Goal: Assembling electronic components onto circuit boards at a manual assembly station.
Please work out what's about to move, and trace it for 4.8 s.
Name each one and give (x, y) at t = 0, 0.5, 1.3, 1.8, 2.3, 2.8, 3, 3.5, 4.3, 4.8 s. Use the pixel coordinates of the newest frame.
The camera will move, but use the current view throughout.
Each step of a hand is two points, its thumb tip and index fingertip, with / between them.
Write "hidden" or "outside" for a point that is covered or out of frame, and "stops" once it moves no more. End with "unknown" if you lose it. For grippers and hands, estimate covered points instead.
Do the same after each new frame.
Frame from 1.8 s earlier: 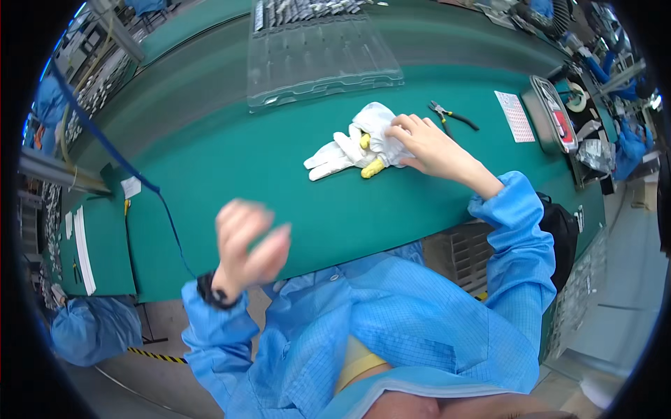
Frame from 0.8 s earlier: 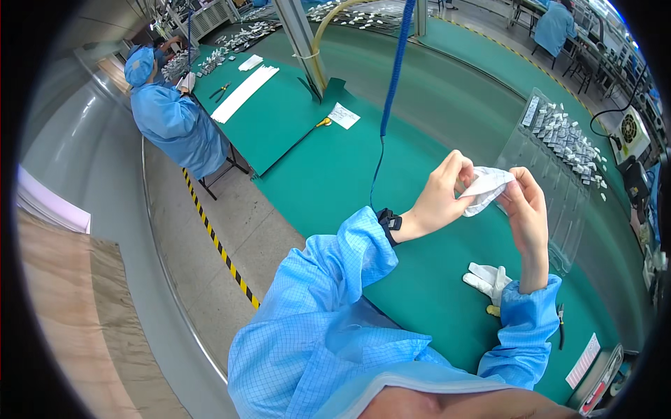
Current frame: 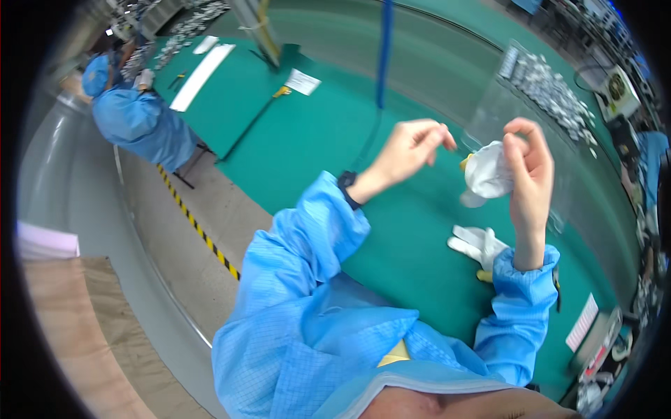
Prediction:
white glove with yellow fingertip: (488, 173) (500, 227) stops
left hand: (446, 131)/(450, 147) (467, 181)/(465, 173) (460, 148)/(466, 148) (460, 166)/(462, 175) (453, 169)/(457, 176) (455, 183)/(454, 175) (460, 185)/(454, 178) (456, 204)/(461, 202) (417, 232)/(405, 204) (425, 230)/(410, 208)
right hand: (508, 138)/(507, 130) (403, 237)/(416, 203) (430, 207)/(441, 197) (428, 200)/(436, 191) (421, 202)/(429, 191) (399, 225)/(390, 188) (397, 232)/(384, 201) (393, 234)/(383, 205) (401, 219)/(401, 197) (401, 219)/(399, 197)

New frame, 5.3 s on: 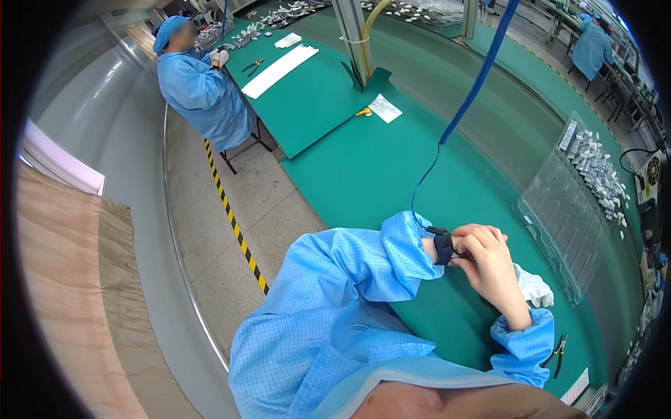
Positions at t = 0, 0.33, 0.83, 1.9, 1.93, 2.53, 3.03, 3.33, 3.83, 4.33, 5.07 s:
left hand: (477, 278)/(471, 262) (487, 272)/(484, 260) (497, 265)/(500, 254) (498, 264)/(495, 259) (499, 266)/(495, 261) (500, 263)/(493, 262) (498, 263)/(494, 262) (495, 269)/(491, 267) (497, 279)/(492, 276) (493, 279)/(488, 276) (490, 277)/(485, 275)
right hand: (459, 262)/(468, 252) (470, 260)/(472, 250) (477, 264)/(478, 257) (449, 280)/(444, 253) (448, 279)/(443, 253) (445, 385)/(417, 377) (444, 372)/(436, 371) (424, 392)/(409, 385) (439, 392)/(415, 379) (447, 342)/(441, 337) (452, 335)/(466, 327)

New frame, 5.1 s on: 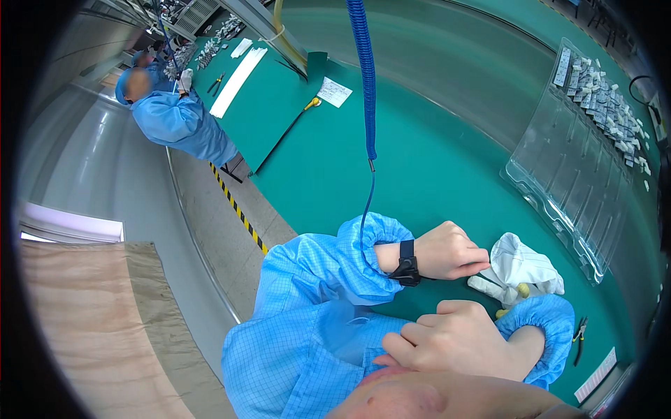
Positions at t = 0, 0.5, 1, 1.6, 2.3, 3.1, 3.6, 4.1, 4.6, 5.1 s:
right hand: (401, 358)/(417, 352) (387, 363)/(419, 352) unknown

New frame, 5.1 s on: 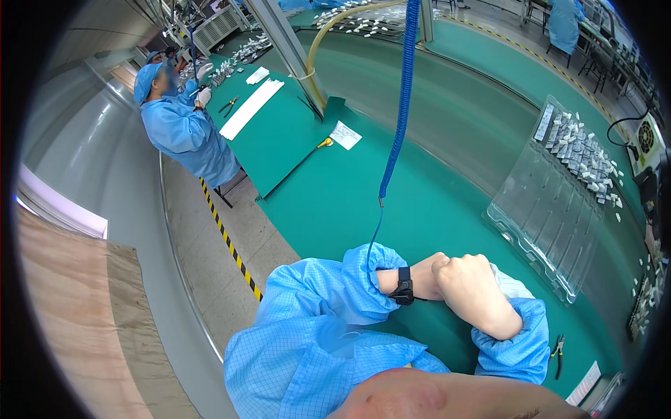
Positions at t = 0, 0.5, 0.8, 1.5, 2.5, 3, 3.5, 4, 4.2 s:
left hand: (454, 292)/(448, 286) (455, 294)/(451, 288) (455, 293)/(453, 286) (457, 293)/(456, 288) (454, 295)/(464, 292) (460, 301)/(471, 296) (445, 304)/(465, 288) (442, 307)/(469, 283) (440, 309)/(474, 284)
right hand: (451, 281)/(453, 279) (450, 282)/(452, 279) (450, 283)/(452, 280) (449, 282)/(451, 279) (409, 298)/(415, 292) (410, 318)/(416, 303) (414, 335)/(424, 315) (441, 346)/(451, 334) (430, 347)/(437, 334)

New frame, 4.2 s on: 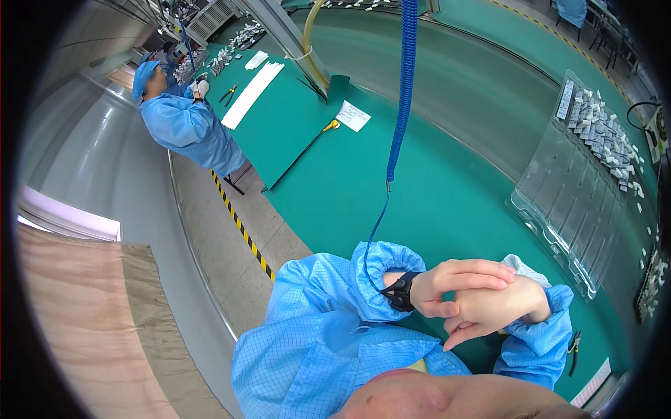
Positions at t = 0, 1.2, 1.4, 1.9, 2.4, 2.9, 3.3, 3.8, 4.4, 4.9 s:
left hand: (462, 315)/(500, 288) (470, 299)/(479, 274) (471, 297)/(488, 274) (467, 317)/(513, 276) (476, 316)/(502, 290) (486, 284)/(485, 299) (486, 275)/(481, 295) (464, 284)/(486, 292) (462, 283)/(488, 290) (467, 285)/(488, 295)
right hand: (449, 349)/(456, 333) (456, 328)/(474, 308) (454, 329)/(470, 309) (448, 321)/(444, 305) (437, 329)/(447, 316) (423, 336)/(454, 322) (422, 335)/(458, 322) (426, 323)/(451, 316) (435, 308)/(449, 302) (437, 312)/(447, 309)

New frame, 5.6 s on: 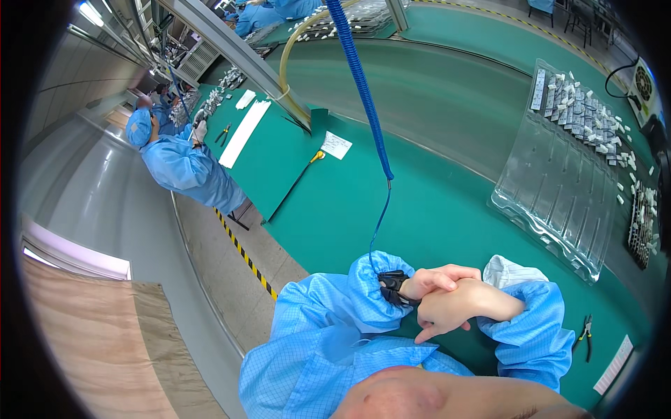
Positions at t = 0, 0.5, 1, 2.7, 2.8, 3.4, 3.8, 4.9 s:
dark circuit board panel with white connectors: (642, 227) (642, 227) (642, 227) (642, 227) (642, 227) (642, 227) (637, 184) (632, 188)
left hand: (452, 288)/(476, 296) (457, 288)/(479, 296) (467, 281)/(475, 300) (439, 265)/(449, 289) (447, 267)/(453, 288) (449, 271)/(449, 291) (448, 282)/(452, 299) (450, 292)/(453, 302)
right hand: (439, 321)/(443, 321) (432, 323)/(437, 319) (453, 345)/(470, 333) (420, 339)/(431, 327) (483, 289)/(487, 273) (601, 183)/(636, 162) (613, 168)/(633, 170) (605, 167)/(612, 167)

